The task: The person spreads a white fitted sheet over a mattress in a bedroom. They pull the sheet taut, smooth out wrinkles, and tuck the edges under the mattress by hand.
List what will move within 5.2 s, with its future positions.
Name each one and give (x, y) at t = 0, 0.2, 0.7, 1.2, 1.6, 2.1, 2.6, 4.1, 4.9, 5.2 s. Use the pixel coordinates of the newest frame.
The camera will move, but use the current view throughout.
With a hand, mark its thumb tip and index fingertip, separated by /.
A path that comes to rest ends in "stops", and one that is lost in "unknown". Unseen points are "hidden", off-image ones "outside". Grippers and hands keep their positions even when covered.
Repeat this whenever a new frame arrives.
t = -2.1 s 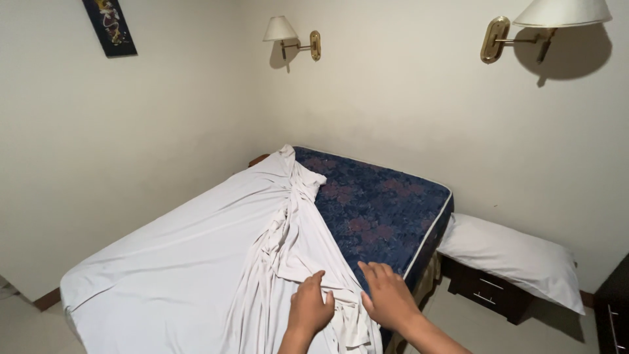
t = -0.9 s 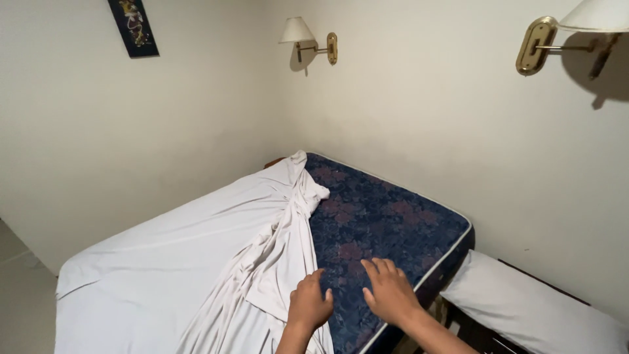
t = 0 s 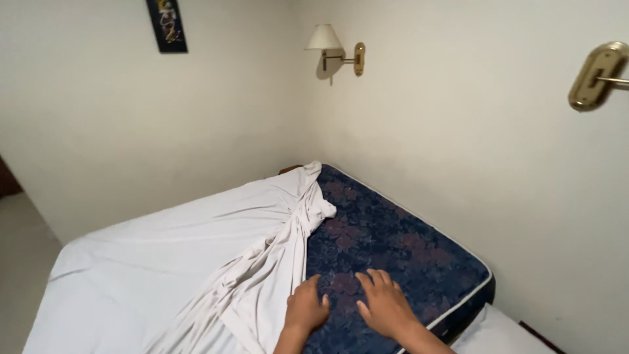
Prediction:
white fitted sheet: (206, 267) (206, 267) (206, 267) (206, 267) (206, 267) (206, 267) (206, 267) (206, 267) (206, 267) (241, 256)
left hand: (325, 297)/(315, 274) (345, 292)/(334, 272) (335, 291)/(324, 272) (322, 279)/(311, 261) (345, 258)/(332, 244) (336, 249)/(324, 237) (321, 241)/(310, 230) (318, 247)/(307, 241) (318, 250)/(302, 243) (321, 249)/(302, 243)
right hand: (359, 302)/(361, 271) (380, 285)/(380, 257) (374, 286)/(373, 257) (362, 270)/(358, 243) (377, 243)/(373, 222) (370, 238)/(365, 218) (355, 230)/(351, 211) (339, 220)/(334, 209) (323, 237)/(316, 224) (318, 240)/(307, 226)

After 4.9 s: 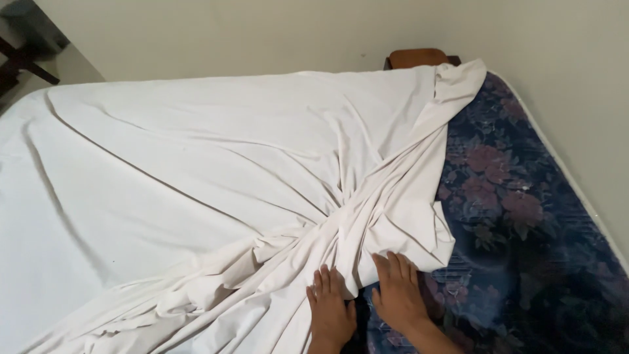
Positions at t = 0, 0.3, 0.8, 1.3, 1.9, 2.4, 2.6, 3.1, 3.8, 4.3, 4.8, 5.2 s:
white fitted sheet: (226, 216) (246, 212) (254, 214) (264, 213) (288, 217) (272, 230) (262, 229) (248, 238) (253, 240) (254, 249) (240, 270) (218, 306)
left hand: (352, 304)/(332, 268) (360, 306)/(333, 265) (353, 303)/(340, 269) (396, 342)/(391, 300) outside outside/(386, 341) (330, 351)/(312, 319) (267, 338)/(242, 315) (254, 336)/(248, 316) (248, 338)/(244, 317) outside/(252, 336) outside
right hand: (374, 290)/(375, 252) (362, 290)/(353, 249) (363, 289)/(354, 269) (417, 320)/(404, 299) outside outside/(439, 334) (348, 332)/(356, 302) (295, 335)/(298, 302) (291, 327)/(289, 306) (290, 326)/(290, 308) (300, 349)/(302, 329) outside

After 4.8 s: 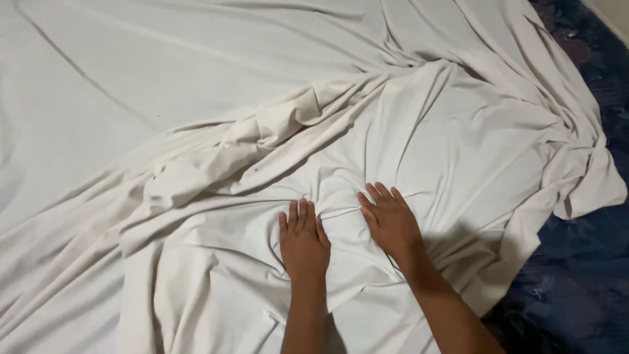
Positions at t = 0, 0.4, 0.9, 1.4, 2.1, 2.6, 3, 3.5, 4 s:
white fitted sheet: (280, 152) (265, 181) (270, 206) (270, 227) (296, 225) (286, 227) (282, 237) (280, 245) (288, 269)
left hand: (316, 216)/(309, 202) (326, 272)/(317, 254) (358, 343)/(343, 319) outside (380, 327)/(356, 294) (377, 349)/(366, 316) outside outside outside
right hand: (363, 208)/(360, 193) (372, 254)/(368, 234) (412, 326)/(404, 305) outside/(436, 327) (397, 315)/(392, 293) (403, 332)/(403, 314) outside outside outside

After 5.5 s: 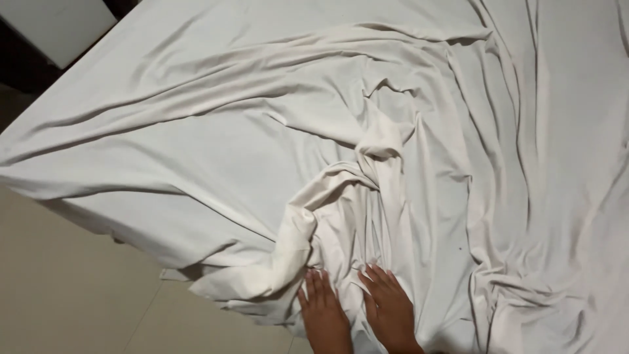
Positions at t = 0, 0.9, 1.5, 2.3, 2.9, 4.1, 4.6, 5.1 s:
white fitted sheet: (374, 157) (354, 149) (341, 145) (314, 170) (344, 172) (359, 175) (410, 169) (433, 153)
left hand: (334, 292)/(322, 272) (311, 247)/(287, 211) (308, 245)/(309, 231) (268, 336)/(271, 330) (395, 295)/(373, 252) (402, 346)/(380, 316) (551, 343)/(533, 296) (544, 348)/(535, 299)
right hand: (369, 292)/(361, 272) (329, 230)/(330, 198) (341, 244)/(341, 233) (306, 343)/(303, 326) (411, 271)/(432, 236) outside/(423, 340) (554, 320)/(593, 301) (560, 330)/(598, 314)

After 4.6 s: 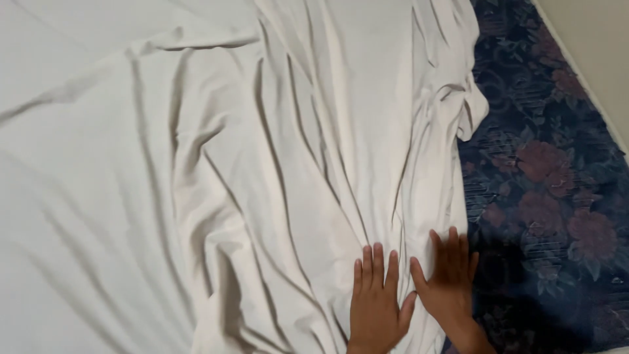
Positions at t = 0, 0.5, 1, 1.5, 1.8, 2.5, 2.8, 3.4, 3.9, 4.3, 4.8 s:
white fitted sheet: (236, 172) (256, 144) (269, 147) (259, 160) (250, 158) (305, 134) (329, 140) (329, 138) (347, 139) (384, 154) (417, 169)
left hand: (408, 292)/(385, 253) (410, 294)/(391, 252) (413, 298)/(392, 257) (403, 293)/(385, 251) (393, 280)/(380, 245) (508, 246)/(489, 215) (527, 234)/(509, 204) (520, 250)/(501, 210) (577, 342)/(551, 285) (622, 310)/(592, 256) outside/(599, 214)
right hand: (413, 263)/(435, 233) (420, 270)/(443, 241) (424, 273)/(446, 246) (424, 268)/(436, 243) (413, 263)/(425, 236) (524, 235)/(524, 204) (539, 219)/(544, 193) (546, 276)/(583, 249) (573, 335)/(579, 303) outside outside

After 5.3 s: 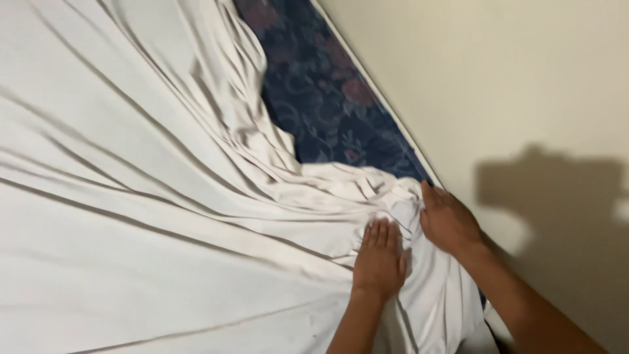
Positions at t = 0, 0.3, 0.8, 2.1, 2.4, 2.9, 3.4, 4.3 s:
white fitted sheet: (192, 216) outside stops
left hand: (404, 253)/(387, 220) (304, 254)/(295, 221) outside outside outside unknown
right hand: (425, 210)/(426, 186) (378, 213)/(367, 185) outside unknown

